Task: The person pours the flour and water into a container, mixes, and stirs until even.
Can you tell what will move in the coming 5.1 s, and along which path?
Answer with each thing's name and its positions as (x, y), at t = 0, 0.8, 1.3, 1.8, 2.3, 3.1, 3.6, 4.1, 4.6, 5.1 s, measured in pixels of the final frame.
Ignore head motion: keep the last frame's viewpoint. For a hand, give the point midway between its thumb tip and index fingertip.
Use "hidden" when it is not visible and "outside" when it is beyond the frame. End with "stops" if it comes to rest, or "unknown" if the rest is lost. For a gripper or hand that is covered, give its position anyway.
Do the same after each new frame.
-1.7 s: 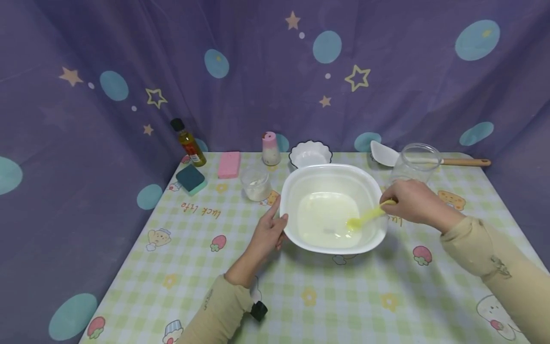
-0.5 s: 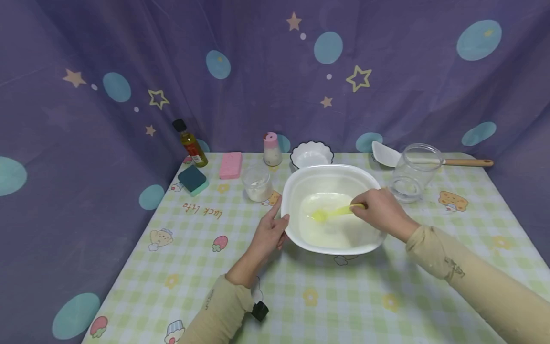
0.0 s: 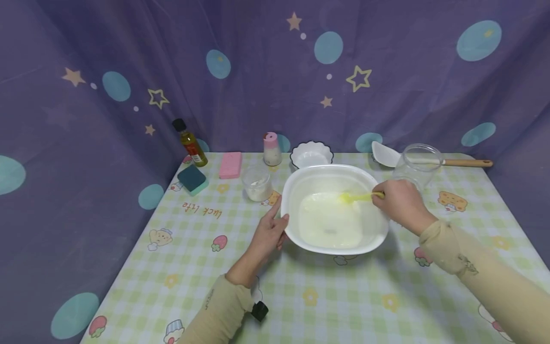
yellow plastic spoon: (362, 197) (364, 221) (370, 224) (341, 230) (332, 210) (365, 210) (355, 230) (328, 226) (335, 204) (361, 195)
right hand: (367, 196) (369, 216) (373, 218) (346, 223) (340, 208) (369, 209) (360, 226) (337, 224) (342, 205) (365, 195)

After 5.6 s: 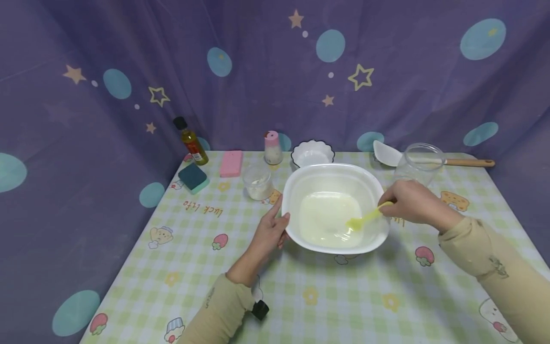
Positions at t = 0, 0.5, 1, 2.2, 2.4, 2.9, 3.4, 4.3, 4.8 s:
yellow plastic spoon: (370, 216) (346, 228) (328, 215) (371, 207) (375, 211) (369, 228) (339, 229) (347, 197) (370, 201)
right hand: (373, 211) (352, 221) (335, 214) (375, 207) (377, 211) (371, 221) (346, 222) (350, 196) (371, 196)

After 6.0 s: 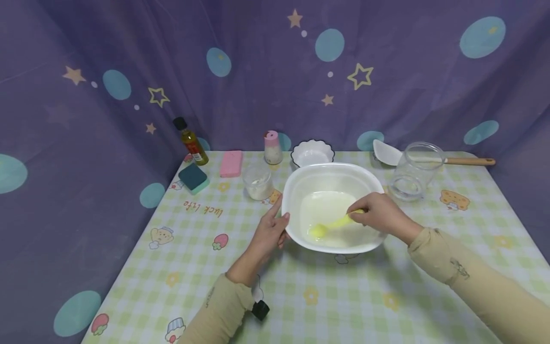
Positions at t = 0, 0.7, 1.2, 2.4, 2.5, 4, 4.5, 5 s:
yellow plastic spoon: (338, 223) (342, 199) (364, 196) (337, 223) (335, 218) (373, 218) (355, 229) (327, 217)
right hand: (343, 215) (346, 197) (368, 193) (344, 217) (342, 212) (374, 214) (356, 222) (334, 215)

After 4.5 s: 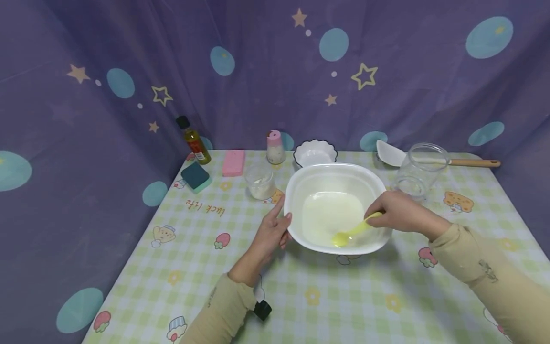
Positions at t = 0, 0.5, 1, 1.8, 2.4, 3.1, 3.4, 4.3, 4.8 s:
yellow plastic spoon: (358, 229) (330, 218) (346, 201) (377, 211) (355, 227) (331, 212) (347, 199) (376, 216) (358, 230)
right hand: (359, 223) (336, 216) (351, 203) (376, 207) (357, 221) (337, 210) (350, 199) (377, 212) (359, 225)

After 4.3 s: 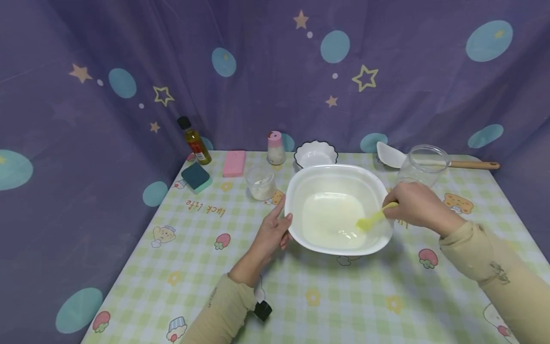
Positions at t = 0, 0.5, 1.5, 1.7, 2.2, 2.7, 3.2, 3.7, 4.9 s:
yellow plastic spoon: (377, 217) (358, 230) (338, 203) (348, 199) (373, 200) (369, 220) (342, 229) (335, 208) (376, 210)
right hand: (378, 213) (359, 226) (343, 204) (352, 199) (374, 200) (371, 216) (347, 225) (337, 208) (377, 206)

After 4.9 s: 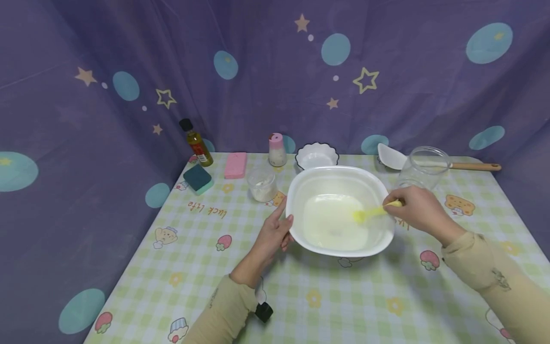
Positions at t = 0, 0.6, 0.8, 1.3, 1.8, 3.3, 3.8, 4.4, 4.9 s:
yellow plastic spoon: (377, 211) (358, 227) (347, 227) (333, 216) (346, 203) (411, 187) (440, 203) (422, 234) (419, 238)
right hand: (378, 207) (357, 221) (349, 220) (335, 211) (349, 201) (423, 181) (449, 201) (426, 250) (426, 258)

